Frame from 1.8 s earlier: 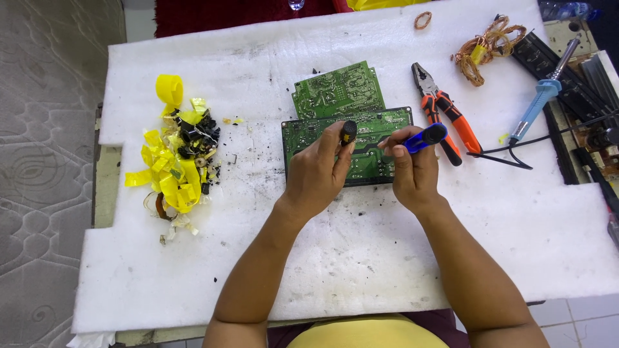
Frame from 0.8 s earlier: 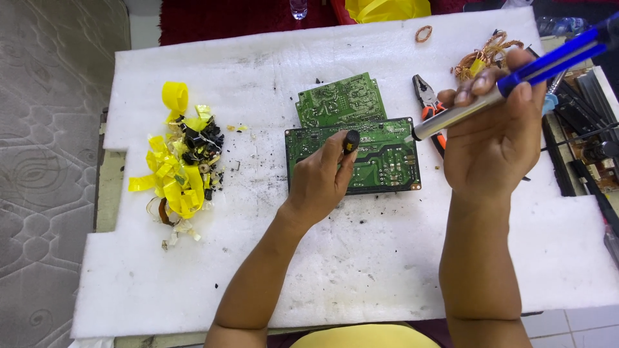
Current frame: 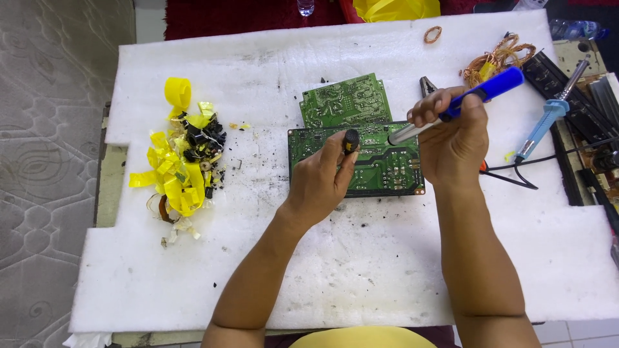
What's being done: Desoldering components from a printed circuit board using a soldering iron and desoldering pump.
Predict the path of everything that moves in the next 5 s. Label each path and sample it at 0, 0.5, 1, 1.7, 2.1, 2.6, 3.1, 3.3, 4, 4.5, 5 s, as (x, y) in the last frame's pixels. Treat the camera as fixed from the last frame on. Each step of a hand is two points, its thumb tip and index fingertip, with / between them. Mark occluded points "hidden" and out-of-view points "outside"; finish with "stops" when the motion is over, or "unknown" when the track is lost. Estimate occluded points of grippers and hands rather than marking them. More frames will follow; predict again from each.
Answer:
blue and silver desoldering pump: (453, 109) (412, 114) (405, 116) (391, 113) (395, 114) (433, 98) (473, 96) (476, 100) (375, 136) (363, 145) (346, 149)
black and yellow screwdriver: (350, 145) (348, 144) (345, 142) (301, 123) (301, 124) (297, 127) (300, 126) stops
left hand: (353, 156)/(351, 136) (351, 155)/(348, 135) (348, 153)/(346, 134) (308, 133)/(303, 117) (309, 134)/(304, 118) (301, 138)/(301, 122) (305, 137)/(307, 126) stops
right hand: (477, 99)/(443, 108) (423, 102)/(402, 110) (412, 107)/(392, 113) (380, 117)/(374, 108) (386, 114)/(380, 108) (438, 91)/(436, 76) (545, 87)/(469, 90) (550, 89)/(473, 101) (380, 128)/(365, 135) (364, 141)/(348, 148) (334, 156)/(327, 141)

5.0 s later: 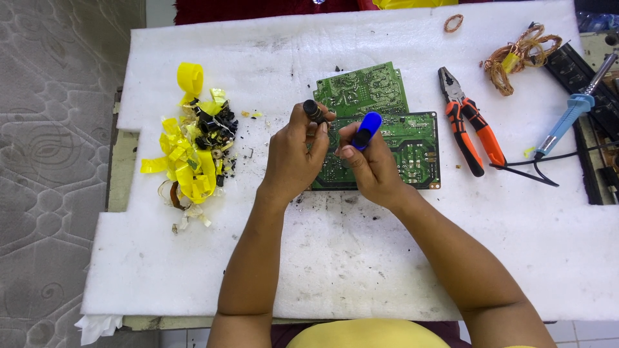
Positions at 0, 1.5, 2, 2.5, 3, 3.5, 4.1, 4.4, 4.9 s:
blue and silver desoldering pump: (361, 139) (499, 87) (457, 94) (438, 92) (490, 84) (504, 72) (509, 82) (482, 84) (471, 86)
right hand: (348, 147)/(341, 131) (520, 69)/(503, 78) (473, 79)/(452, 85) (430, 90)/(429, 73) (507, 74)/(500, 58) (511, 66)/(508, 49) (544, 63)/(503, 75) (493, 65)/(475, 63) (480, 69)/(461, 70)

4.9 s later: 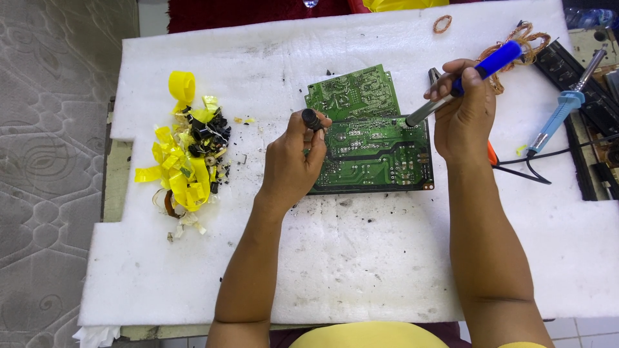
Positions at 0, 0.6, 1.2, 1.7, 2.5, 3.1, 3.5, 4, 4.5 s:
blue and silver desoldering pump: (460, 86) (446, 83) (486, 74) (480, 67) (494, 89) (443, 94) (428, 100) (421, 101) (407, 99)
black and yellow screwdriver: (314, 123) (313, 124) (315, 123) (326, 130) (355, 143) (349, 140) (335, 131) (339, 132) (340, 133)
left hand: (321, 135)/(321, 120) (320, 136)/(320, 121) (322, 137)/(320, 122) (336, 141)/(338, 128) (360, 155)/(361, 141) (356, 149)/(357, 134) (340, 140)/(340, 127) (344, 142)/(343, 127) (345, 143)/(343, 126)
right hand: (468, 69)/(450, 70) (439, 80)/(438, 66) (478, 69)/(492, 50) (480, 64)/(489, 43) (568, 78)/(484, 94) (460, 81)/(437, 88) (444, 87)/(419, 94) (436, 90)/(412, 95) (398, 101)/(391, 89)

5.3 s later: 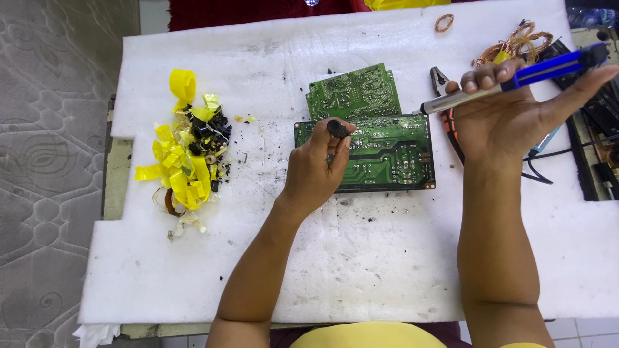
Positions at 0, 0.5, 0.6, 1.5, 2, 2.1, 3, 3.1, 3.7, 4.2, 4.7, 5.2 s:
blue and silver desoldering pump: (508, 82) (474, 87) (455, 90) (414, 102) (391, 100) (392, 100) (509, 83) (509, 84) (466, 89) (410, 104) (403, 103) (399, 105)
right hand: (603, 87)/(506, 82) (496, 69)/(469, 85) (471, 76)/(449, 84) (428, 92)/(404, 97) (381, 106)/(375, 89) (383, 104)/(376, 88) (603, 81)/(518, 82) (600, 78)/(516, 83) (487, 69)/(465, 83) (422, 93)/(403, 99) (411, 95)/(394, 98) (389, 103)/(384, 90)

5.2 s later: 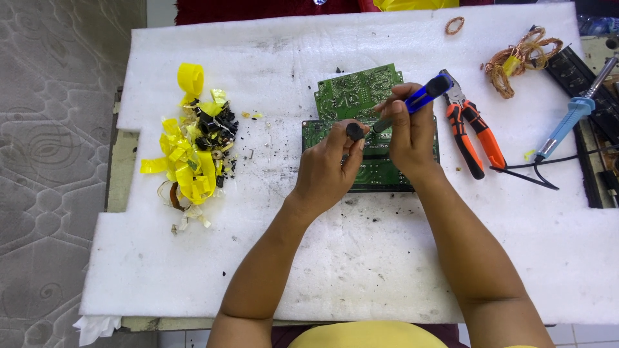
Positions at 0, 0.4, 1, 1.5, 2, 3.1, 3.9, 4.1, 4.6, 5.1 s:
blue and silver desoldering pump: (408, 106) (479, 77) (501, 88) (477, 91) (425, 101) (404, 105) (502, 93) (471, 92) (422, 104) (417, 104)
right hand: (398, 104)/(393, 91) (470, 75)/(480, 57) (580, 80)/(490, 91) (485, 82)/(475, 89) (441, 92)/(420, 97) (396, 103)/(391, 94) (566, 78)/(500, 92) (496, 78)/(470, 85) (436, 91)/(418, 96) (432, 94)/(411, 99)

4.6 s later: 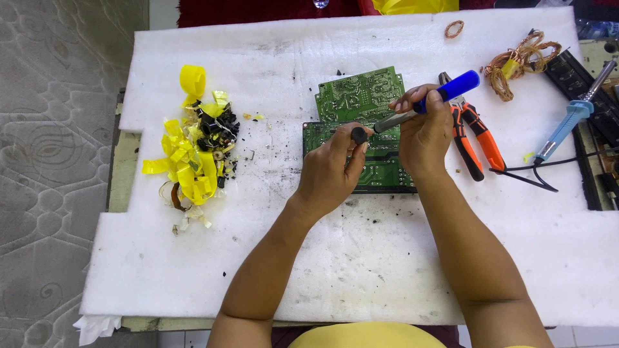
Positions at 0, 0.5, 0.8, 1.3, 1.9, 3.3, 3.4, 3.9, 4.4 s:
blue and silver desoldering pump: (423, 105) (417, 106) (409, 105) (397, 113) (382, 114) (310, 114) (311, 115) (305, 119) (278, 134)
black and yellow screwdriver: (360, 136) (360, 137) (360, 137) (361, 137) (364, 147) (426, 97) (416, 99) (407, 111) (416, 141)
left hand: (362, 145)/(364, 132) (361, 146)/(363, 131) (363, 146)/(364, 129) (364, 145)/(364, 128) (374, 153)/(375, 141) (315, 121)/(307, 94) (315, 122)/(303, 111) (314, 121)/(300, 90) (227, 128)/(292, 130)
right hand: (437, 92)/(418, 98) (432, 95)/(412, 100) (401, 103)/(391, 98) (384, 111)/(381, 100) (376, 126)/(375, 94) (426, 87)/(429, 87) (414, 92)/(419, 89) (405, 104)/(411, 98) (423, 141)/(425, 134)

